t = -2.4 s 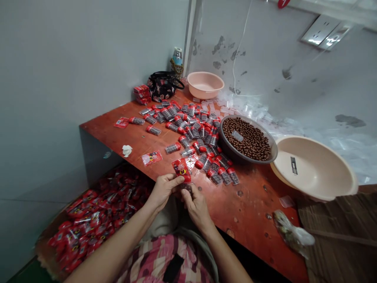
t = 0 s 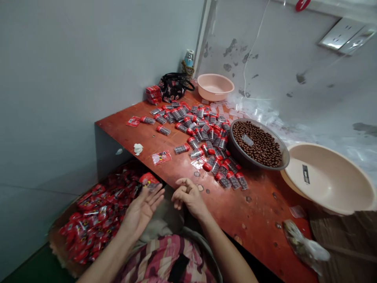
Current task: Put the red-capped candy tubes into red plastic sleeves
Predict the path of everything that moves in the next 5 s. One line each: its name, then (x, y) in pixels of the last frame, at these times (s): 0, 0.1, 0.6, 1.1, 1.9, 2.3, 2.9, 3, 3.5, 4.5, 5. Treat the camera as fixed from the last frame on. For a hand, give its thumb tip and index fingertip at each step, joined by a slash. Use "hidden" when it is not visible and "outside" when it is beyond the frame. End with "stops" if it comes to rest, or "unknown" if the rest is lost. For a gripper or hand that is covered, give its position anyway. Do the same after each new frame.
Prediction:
red plastic sleeve: (161, 157) (161, 157) (161, 157) (163, 159) (166, 170) (160, 168) (163, 167) (164, 167) (171, 163) stops
red-capped candy tube: (181, 149) (181, 149) (181, 149) (181, 149) (181, 149) (178, 144) (175, 174) stops
left hand: (152, 191)/(159, 191) (147, 190)/(153, 190) (160, 167)/(163, 156) (165, 165)/(166, 161) (168, 174)/(170, 176) (161, 169)/(161, 173) (165, 165)/(166, 164) (167, 164)/(168, 165) (175, 168)/(177, 173) stops
right hand: (176, 192)/(179, 184) (177, 188)/(180, 183) (169, 172)/(168, 162) (176, 167)/(172, 161) (178, 152)/(181, 156) (175, 147)/(180, 145) (174, 180)/(174, 177) (174, 180)/(174, 178) (177, 180)/(177, 178) (180, 182)/(182, 177) (179, 184)/(181, 180)

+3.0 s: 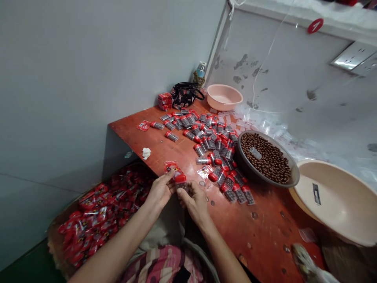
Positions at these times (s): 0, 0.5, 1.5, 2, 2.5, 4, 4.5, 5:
red plastic sleeve: (173, 175) (182, 172) (182, 170) (183, 171) (185, 173) hidden hidden hidden
left hand: (175, 171)/(176, 173) (184, 177)/(184, 181) (183, 176)/(184, 179) (182, 178)/(184, 180) (185, 181)/(186, 183) (160, 190)/(158, 178) (173, 172)/(176, 167) (173, 171)/(176, 166)
right hand: (181, 189)/(181, 186) (184, 188)/(184, 187) (186, 191)/(189, 186) (185, 193)/(187, 189) (187, 193)/(189, 192) (176, 196)/(176, 196) (183, 185)/(182, 189) (183, 179)/(181, 182)

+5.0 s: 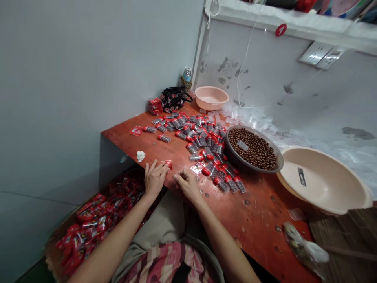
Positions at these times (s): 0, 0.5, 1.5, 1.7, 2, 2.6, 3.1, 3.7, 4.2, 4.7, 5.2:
red plastic sleeve: (167, 165) (166, 166) (168, 167) (168, 169) (167, 171) (164, 168) (172, 164) (177, 165) (177, 171) (178, 172) (177, 164)
red-capped candy tube: (196, 158) (196, 158) (196, 158) (196, 158) (196, 154) (181, 174) (179, 177) (181, 177) (177, 187) (176, 189) (178, 179)
left hand: (168, 169)/(170, 164) (166, 170)/(170, 164) (163, 169)/(163, 162) (167, 171)/(170, 174) (166, 172)/(167, 174) (162, 165)/(163, 165) (173, 165)/(174, 166) (181, 171)/(181, 173) (182, 179)/(180, 184) (181, 179)/(181, 183) (178, 170)/(181, 173)
right hand: (176, 174)/(175, 177) (176, 164)/(176, 162) (171, 164)/(174, 158) (173, 164)/(174, 162) (192, 153)/(201, 154) (182, 178)/(182, 177) (179, 184)/(179, 184) (182, 183)/(182, 183) (186, 177)/(187, 170) (190, 168)/(192, 162) (183, 185)/(183, 183)

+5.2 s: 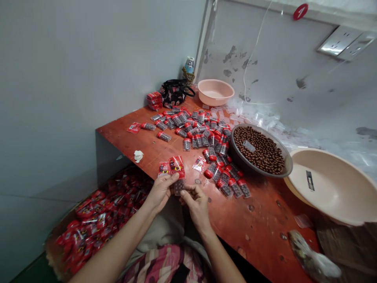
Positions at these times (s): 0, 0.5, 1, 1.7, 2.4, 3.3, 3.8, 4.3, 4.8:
red plastic sleeve: (177, 167) (175, 169) (177, 171) (167, 180) hidden hidden hidden hidden hidden
red-capped candy tube: (178, 183) (179, 184) (180, 186) (171, 188) hidden hidden hidden hidden hidden
red plastic sleeve: (164, 168) (164, 168) (164, 168) (164, 168) (164, 168) (164, 172) (172, 174) (185, 184) (177, 180)
red-capped candy tube: (224, 188) (224, 188) (224, 188) (224, 188) (224, 188) (224, 188) (224, 188) (222, 185) (211, 180)
left hand: (179, 175)/(182, 178) (181, 176)/(184, 178) (184, 180)/(187, 182) (166, 187)/(171, 187) (166, 173)/(169, 167) (167, 175)/(170, 168) (169, 177)/(168, 166) (183, 184)/(181, 187) (176, 176)/(176, 175)
right hand: (184, 191)/(184, 188) (185, 192)/(184, 191) (186, 192)/(185, 190) (179, 187)/(181, 186) (178, 182)/(177, 185) (178, 174)/(175, 171) (176, 168)/(179, 162) (220, 173)/(225, 175) (213, 186)/(213, 179)

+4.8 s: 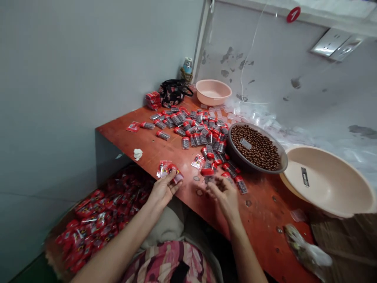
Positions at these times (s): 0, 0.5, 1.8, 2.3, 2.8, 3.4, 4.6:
red plastic sleeve: (175, 175) (179, 174) (182, 172) (184, 172) (179, 174) (183, 171) (182, 170)
red-capped candy tube: (209, 177) (186, 186) (183, 185) (185, 187) (182, 187) (184, 185) (185, 185)
left hand: (174, 173)/(174, 172) (180, 172)/(179, 174) (188, 181)/(189, 184) (184, 182)/(186, 186) (184, 181)/(186, 184) (180, 178)/(184, 185) (179, 180)/(179, 184)
right hand: (210, 182)/(210, 176) (188, 195)/(189, 187) (186, 193)/(187, 188) stops

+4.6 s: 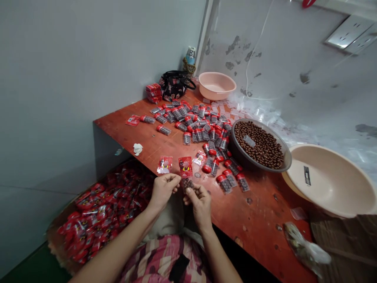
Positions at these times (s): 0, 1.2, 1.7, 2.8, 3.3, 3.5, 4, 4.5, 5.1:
red plastic sleeve: (186, 167) (185, 169) (189, 165) (183, 169) (174, 176) (147, 179) hidden hidden hidden
red-capped candy tube: (187, 182) (186, 183) (189, 179) (186, 182) (178, 185) (152, 185) hidden hidden hidden
red plastic sleeve: (165, 165) (165, 165) (165, 165) (165, 165) (165, 165) (165, 165) (165, 165) (179, 167) (195, 182)
left hand: (181, 177)/(181, 181) (180, 177)/(181, 181) (181, 184)/(182, 188) (187, 178)/(189, 182) (178, 185)/(181, 189) (149, 189)/(157, 189) (169, 172)/(170, 163) (175, 177)/(178, 167) (194, 182)/(192, 187)
right hand: (189, 189)/(189, 186) (189, 190)/(190, 187) (191, 184)/(191, 183) (189, 188)/(189, 187) (176, 187)/(184, 182) (165, 190)/(172, 182) (179, 187)/(178, 190) (182, 169)/(185, 163) (222, 186)/(226, 180)

